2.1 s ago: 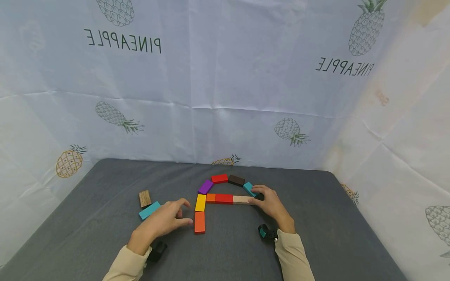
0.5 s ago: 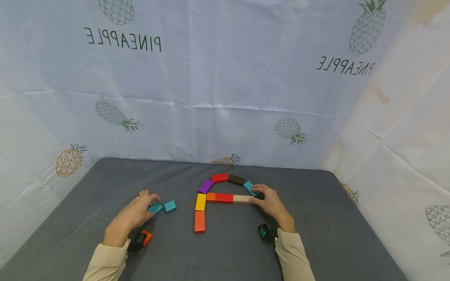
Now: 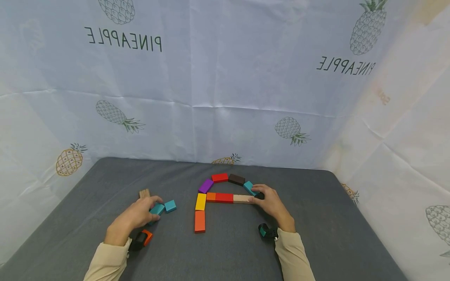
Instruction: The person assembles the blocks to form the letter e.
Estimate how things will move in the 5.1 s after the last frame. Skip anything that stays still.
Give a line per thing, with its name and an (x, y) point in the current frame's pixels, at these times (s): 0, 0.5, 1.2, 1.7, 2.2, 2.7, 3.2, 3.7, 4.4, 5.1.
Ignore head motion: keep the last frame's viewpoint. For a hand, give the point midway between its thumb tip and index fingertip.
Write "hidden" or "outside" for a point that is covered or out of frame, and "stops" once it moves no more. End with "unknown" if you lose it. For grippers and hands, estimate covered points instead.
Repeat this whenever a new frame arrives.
long teal block: (156, 210) (160, 208) (168, 208) (175, 213) (182, 218) (186, 227) (189, 236) (189, 245) (193, 245) (202, 246)
left hand: (158, 213) (160, 210) (170, 211) (178, 217) (185, 222) (189, 234) (191, 242) (192, 249) (190, 251) (196, 253)

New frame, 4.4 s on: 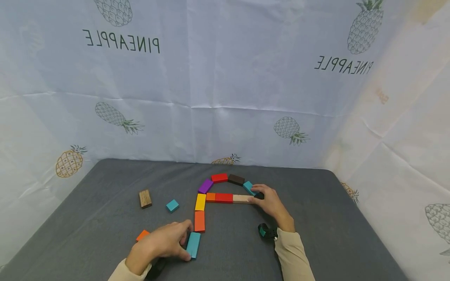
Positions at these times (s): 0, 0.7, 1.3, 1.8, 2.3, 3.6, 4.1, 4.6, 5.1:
long teal block: (193, 245) (202, 246) (204, 244) stops
left hand: (189, 251) (196, 253) (199, 250) (199, 250) (202, 248) (167, 211) (155, 207) (152, 210) (148, 207)

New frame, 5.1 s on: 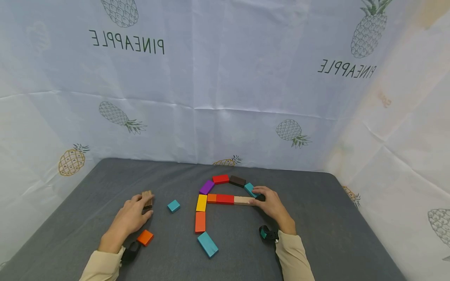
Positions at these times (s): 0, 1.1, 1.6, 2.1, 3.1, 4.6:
brown wood-grain block: (147, 200) (164, 208) (179, 212) (188, 216) (206, 227) (234, 254)
left hand: (150, 207) (164, 213) (179, 217) (189, 221) (208, 232) (237, 262)

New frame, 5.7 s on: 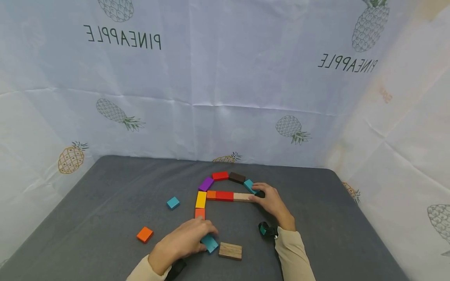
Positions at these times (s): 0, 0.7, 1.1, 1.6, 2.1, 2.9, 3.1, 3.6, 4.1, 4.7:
left hand: (211, 248) (213, 243) (225, 256) (226, 255) (211, 239) (212, 246) (219, 248) (225, 253) (223, 251) (227, 250)

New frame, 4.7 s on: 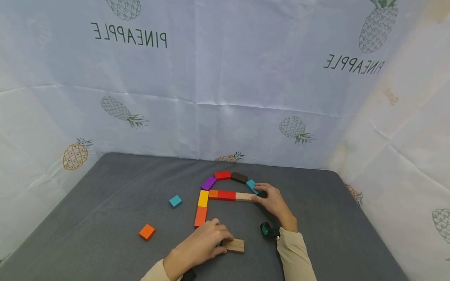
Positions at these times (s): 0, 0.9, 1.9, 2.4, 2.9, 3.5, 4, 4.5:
left hand: (229, 250) (199, 226) (211, 240) (214, 241) (216, 243) (230, 253) (229, 250) (228, 249)

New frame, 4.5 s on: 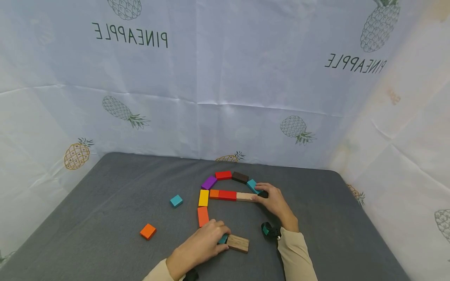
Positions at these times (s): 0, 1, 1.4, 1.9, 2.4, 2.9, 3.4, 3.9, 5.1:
left hand: (229, 248) (226, 245) (209, 223) (233, 248) (232, 249) (229, 248) (233, 248) (233, 246) (183, 202)

